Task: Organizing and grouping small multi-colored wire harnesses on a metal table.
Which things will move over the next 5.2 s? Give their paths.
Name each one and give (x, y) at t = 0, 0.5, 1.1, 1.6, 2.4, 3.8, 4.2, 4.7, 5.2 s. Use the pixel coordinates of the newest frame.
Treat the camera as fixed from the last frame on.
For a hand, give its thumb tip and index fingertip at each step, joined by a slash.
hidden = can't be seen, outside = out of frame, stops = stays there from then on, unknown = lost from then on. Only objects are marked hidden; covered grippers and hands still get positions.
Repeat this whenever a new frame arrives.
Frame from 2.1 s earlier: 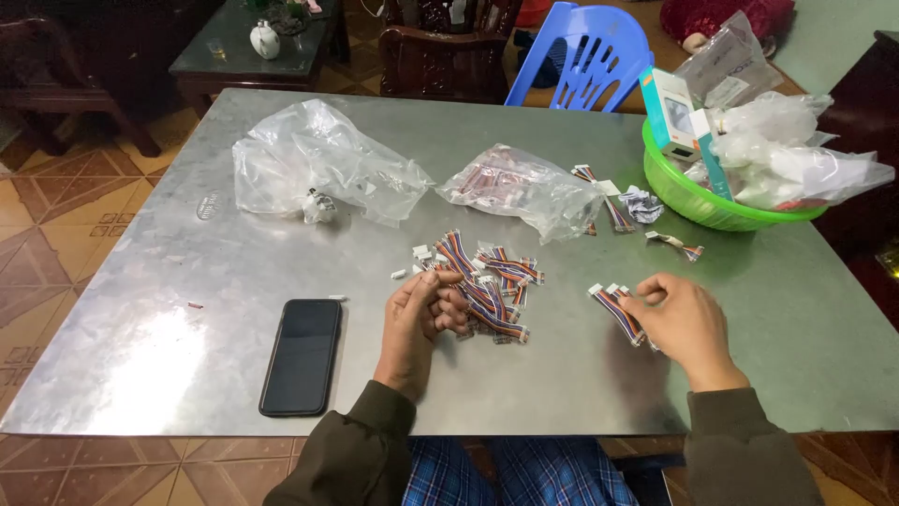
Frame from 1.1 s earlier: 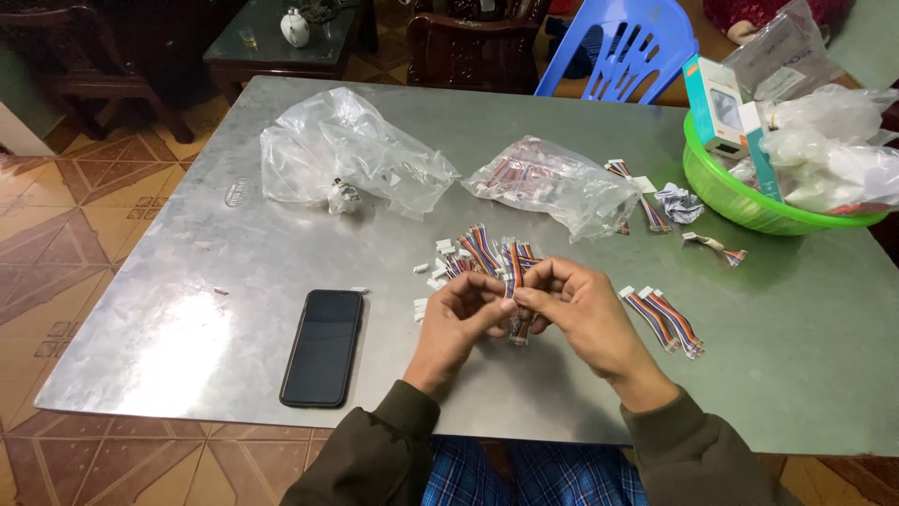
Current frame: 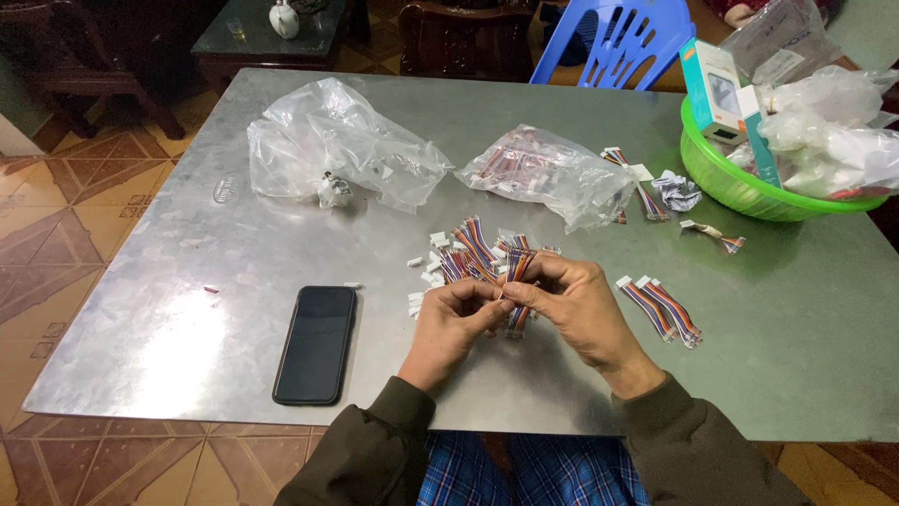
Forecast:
multi-colored wire harness: (515, 278) (515, 280) (520, 290) (529, 291) (525, 288) (496, 272) stops
left hand: (511, 308)/(507, 302) (513, 308)/(508, 301) (520, 312)/(516, 306) (529, 324)/(525, 320) (528, 316)/(523, 312) (501, 293)/(496, 291) stops
right hand: (499, 286)/(503, 293) (505, 281)/(507, 288) (513, 272)/(516, 279) (521, 264)/(524, 273) (517, 276)/(525, 285) (500, 284)/(500, 279) (501, 287)/(504, 284) stops

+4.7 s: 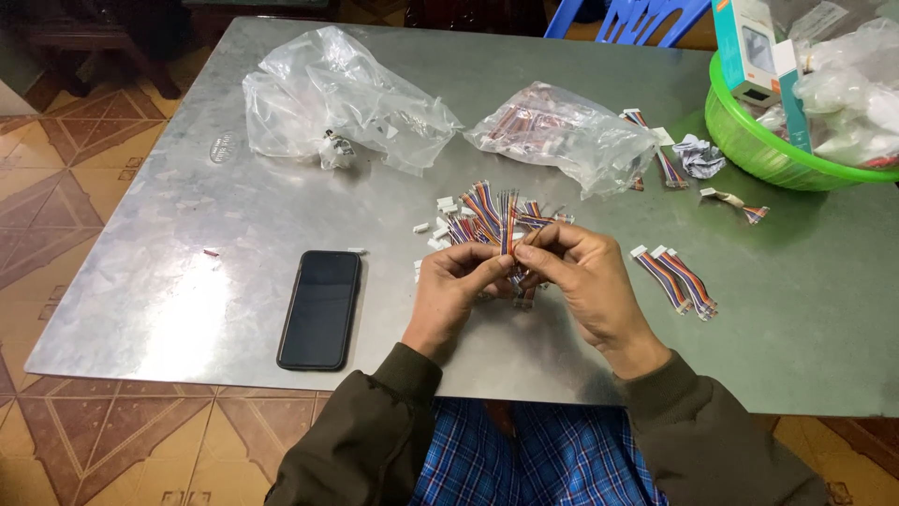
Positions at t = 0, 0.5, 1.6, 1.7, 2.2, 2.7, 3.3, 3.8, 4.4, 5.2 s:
multi-colored wire harness: (508, 235) (509, 236) (517, 236) (518, 236) (509, 236) (519, 236) (524, 236) (527, 235) (535, 236) (523, 236)

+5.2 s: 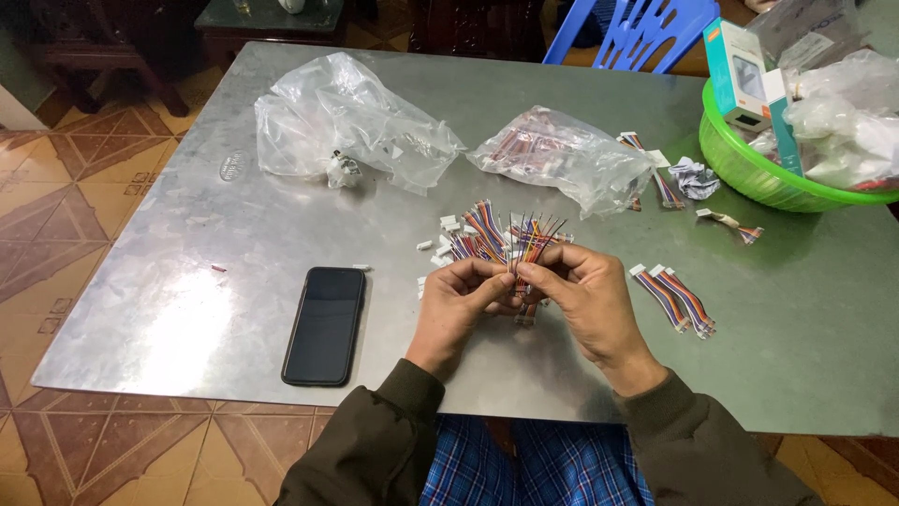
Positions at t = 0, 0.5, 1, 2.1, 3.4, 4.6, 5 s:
multi-colored wire harness: (525, 254) (519, 255) (514, 255) (560, 248) (561, 243) (553, 260) (554, 261)
left hand: (512, 277)/(511, 273) (510, 274)/(507, 272) (498, 277)/(496, 275) (444, 307)/(437, 287) (462, 308)/(449, 301) (497, 265)/(497, 247) (501, 271)/(503, 242)
right hand: (518, 268)/(523, 271) (520, 263)/(525, 269) (515, 267)/(523, 274) (536, 252)/(534, 254) (537, 255)/(535, 251) (529, 268)/(529, 271) (529, 273)/(530, 271)

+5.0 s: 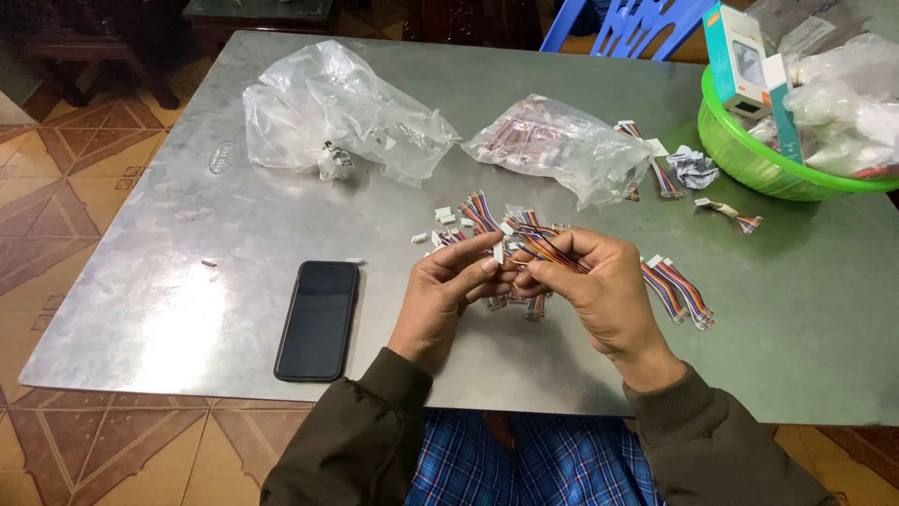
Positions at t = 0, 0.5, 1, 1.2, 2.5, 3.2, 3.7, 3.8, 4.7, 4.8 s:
multi-colored wire harness: (551, 253) (552, 258) (552, 258) (553, 257) (548, 251) (545, 253) (542, 255) (542, 256) (533, 262) (529, 262)
right hand: (524, 265)/(526, 263) (526, 268)/(527, 262) (526, 270)/(528, 266) (526, 269)/(528, 265) (523, 261)/(525, 260) (521, 263)/(525, 262) (519, 263)/(523, 264) (518, 263)/(522, 265) (509, 274)/(512, 274) (509, 276)/(513, 276)

